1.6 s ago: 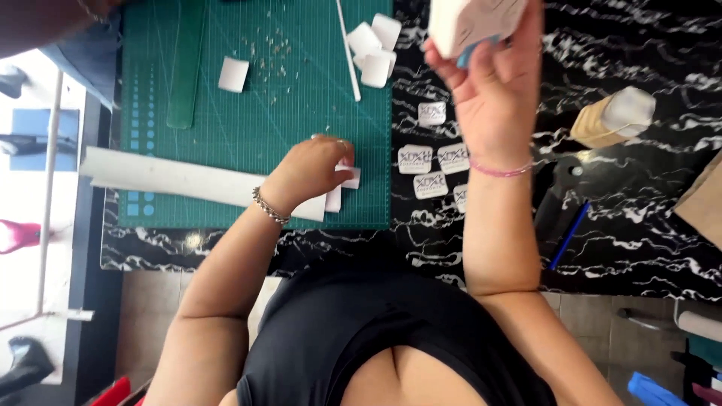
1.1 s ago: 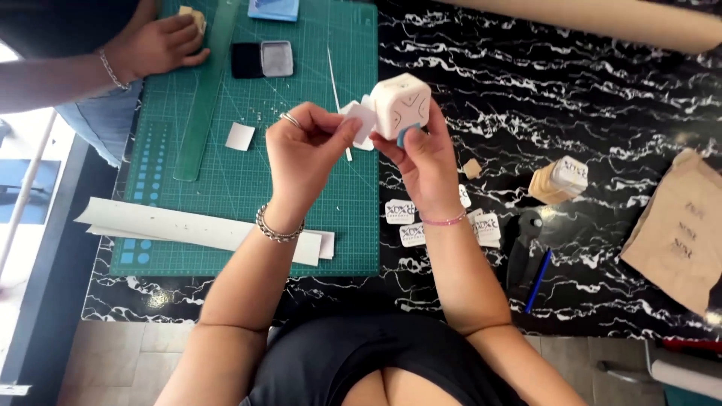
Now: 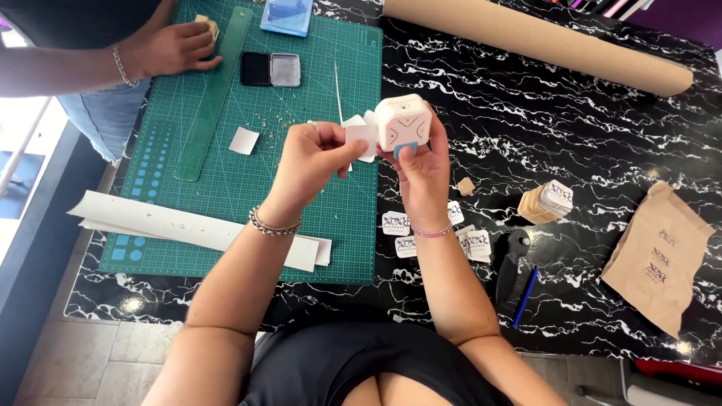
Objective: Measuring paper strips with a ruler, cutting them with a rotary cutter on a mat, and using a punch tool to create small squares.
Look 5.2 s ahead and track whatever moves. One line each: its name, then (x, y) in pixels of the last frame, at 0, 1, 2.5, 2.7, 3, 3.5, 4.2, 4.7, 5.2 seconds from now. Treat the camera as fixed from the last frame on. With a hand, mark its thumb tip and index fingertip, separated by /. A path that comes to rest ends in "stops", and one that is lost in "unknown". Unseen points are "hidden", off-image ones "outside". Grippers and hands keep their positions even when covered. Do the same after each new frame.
white corner punch with blue button: (403, 124) (382, 131) (413, 122) (405, 126) (392, 141) (415, 130) (332, 202) stops
small white paper square: (361, 140) (349, 130) (368, 142) (370, 148) (362, 157) (335, 133) (328, 125) (338, 118) (312, 104)
left hand: (362, 148)/(356, 155) (362, 135)/(354, 137) (373, 142)/(366, 150) (372, 147)/(361, 162) (367, 156)/(349, 167) (335, 132)/(327, 137) (313, 113)/(346, 112) (323, 110)/(350, 100) (288, 102)/(322, 81)
right hand: (406, 147)/(427, 104) (387, 150)/(394, 123) (418, 144)/(433, 109) (409, 151)/(421, 109) (393, 165)/(406, 129) (419, 146)/(424, 120) (332, 211)/(329, 184) (333, 223)/(328, 184) (331, 222)/(328, 181)

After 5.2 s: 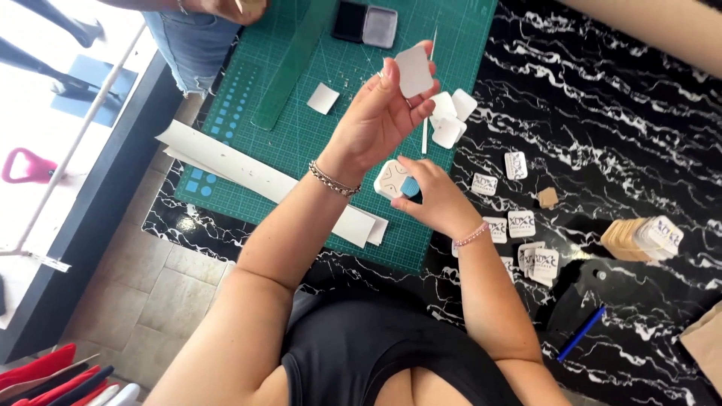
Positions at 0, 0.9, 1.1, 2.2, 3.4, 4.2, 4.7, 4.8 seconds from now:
small white paper square: (413, 71) (282, 75) (262, 41) hidden (18, 214) (171, 82) (497, 130) (513, 141)
wooden stamp block: hidden outside outside (385, 87) (289, 18) (297, 13) stops
left hand: (390, 65)/(429, 46) (276, 99)/(312, 24) (259, 66)/outside (408, 113)/(371, 42) (3, 312)/outside (143, 127)/(115, 83) (446, 157)/(474, 92) (437, 145)/(450, 105)
right hand: (393, 201)/(399, 157) (217, 9)/outside outside (380, 120)/(405, 57) (293, 26)/(286, 23) (311, 127)/(323, 91) (488, 126)/(489, 133) (509, 142)/(520, 148)

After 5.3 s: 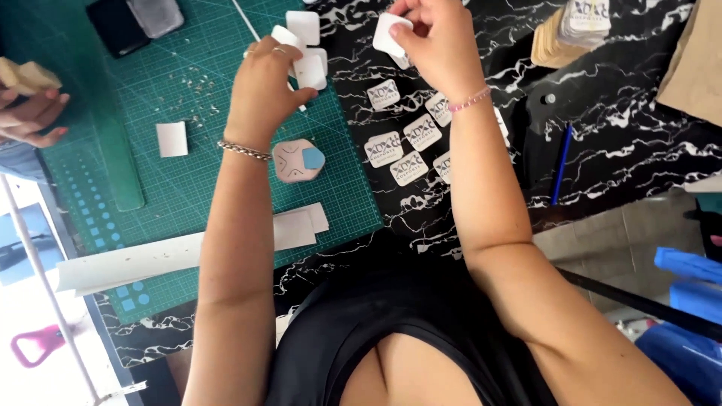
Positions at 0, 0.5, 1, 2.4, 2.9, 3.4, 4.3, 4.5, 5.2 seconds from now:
small white paper square: (391, 34) (416, 29) hidden (450, 3) outside stops
small white paper square: (311, 71) (343, 88) (366, 28) (295, 53) stops
long white paper strip: (186, 253) (186, 253) (186, 253) (186, 253) (179, 255) (184, 248) (197, 233) (198, 240) (245, 219)
left hand: (312, 95)/(296, 54) (360, 102)/(319, 87) (374, 42)/(349, 16) (256, 171)/(228, 139) (280, 264)/(255, 222) (279, 253)/(257, 221) (291, 230)/(265, 209) (284, 236)/(266, 233) (184, 265)/(183, 238)
right hand: (394, 26)/(393, 21) (428, 7)/(411, 15) (434, 4)/(441, 26) (424, 32)/(429, 0) (334, 236)/(316, 214) (305, 219)/(293, 195) (317, 207)/(301, 183) (321, 225)/(310, 206) (362, 198)/(339, 186)

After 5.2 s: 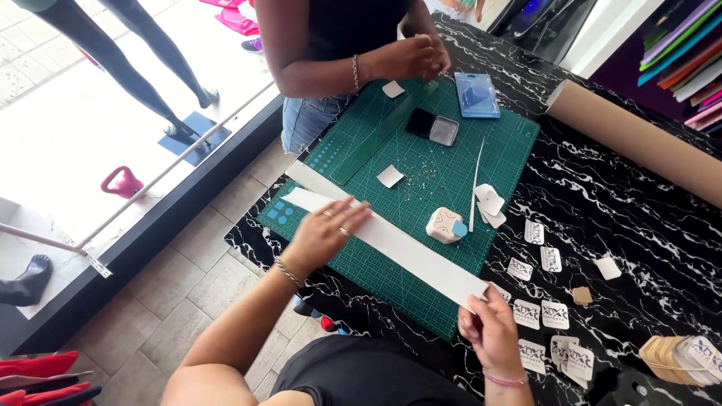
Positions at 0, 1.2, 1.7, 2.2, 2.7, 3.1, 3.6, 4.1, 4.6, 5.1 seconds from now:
long white paper strip: (386, 240) (372, 246) (375, 247) (366, 251) (362, 250) stops
stack of long white paper strips: (318, 183) (318, 183) (318, 183) (375, 212) (366, 216) stops
translucent green ruler: (380, 133) (380, 133) (380, 133) (380, 133) (380, 133) (380, 133) (380, 133) (380, 133) (366, 138) (375, 131)
left hand: (340, 224)/(369, 211) (411, 327)/(414, 272) (349, 243)/(324, 210) (399, 247)/(375, 235) (364, 264)/(369, 237) (349, 259)/(365, 240) (361, 268)/(372, 245) (356, 198)/(342, 186) (336, 181)/(325, 163) (336, 175)/(325, 160)
right hand: (471, 297)/(461, 278) (443, 302)/(446, 283) (443, 302)/(445, 277) (441, 300)/(442, 277) (443, 303)/(447, 284) (443, 304)/(452, 284) (555, 368)/(581, 356) (523, 353)/(540, 333) (511, 350)/(523, 329) (506, 350)/(520, 328)

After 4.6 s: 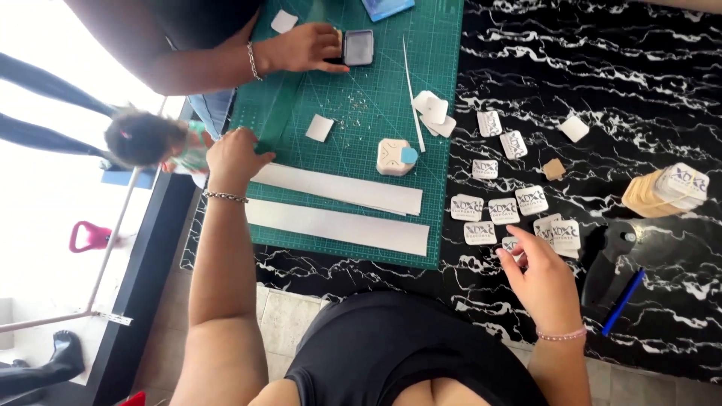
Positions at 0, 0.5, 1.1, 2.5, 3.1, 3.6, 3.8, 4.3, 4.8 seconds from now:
translucent green ruler: (280, 96) (286, 84) (293, 69) (442, 67) (312, 220) (314, 228) (316, 229) (313, 227) (311, 224)
left hand: (273, 156)/(253, 142) (270, 151)/(252, 139) (261, 151)/(259, 153) (386, 220)/(393, 214) (267, 246)/(229, 236) (300, 234)/(243, 216) (296, 234)/(240, 218) (293, 234)/(238, 216) (300, 232)/(240, 214)
right hand: (502, 255)/(509, 228) (498, 256)/(506, 229) (497, 257)/(506, 231) (422, 240)/(434, 192) (415, 239)/(402, 220) (402, 254)/(399, 228) (410, 256)/(410, 234) (414, 254)/(414, 242) (421, 253)/(418, 242)

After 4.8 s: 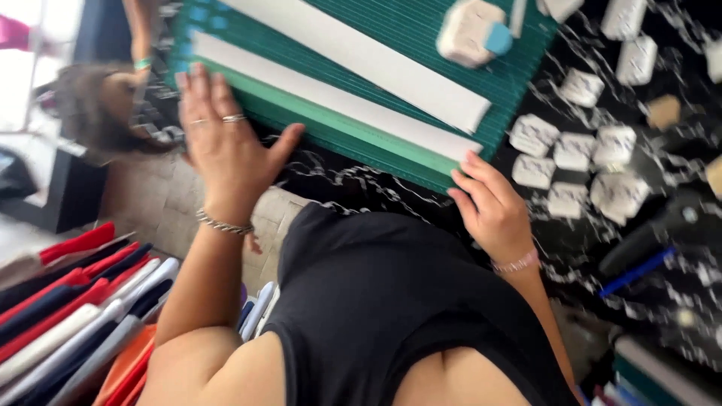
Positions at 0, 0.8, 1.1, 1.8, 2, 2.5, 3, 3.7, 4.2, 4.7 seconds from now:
translucent green ruler: (325, 122) (339, 122) (346, 120) (331, 131) (315, 133) (313, 126) (297, 122) (279, 111) (286, 110) (287, 108)
blue pen: (636, 272) (636, 272) (636, 272) (636, 272) (640, 263) (654, 253) (688, 203) (236, 7) (188, 35) (267, 40)
left hand: (302, 122)/(216, 72) (312, 120)/(231, 77) (324, 126)/(273, 97) (337, 140)/(262, 109) (330, 135)/(255, 106) (331, 154)/(258, 102) (313, 150)/(249, 104) (311, 145)/(255, 99) (312, 143)/(257, 97) (329, 136)/(261, 79)
right hand: (452, 187)/(454, 174) (462, 188)/(466, 185) (463, 186)/(468, 189) (525, 211)/(529, 206) (618, 244)/(647, 265) (646, 255)/(629, 291) (671, 216)/(647, 228) (223, 38)/(237, 37) (202, 100)/(229, 58) (246, 36)/(259, 39)

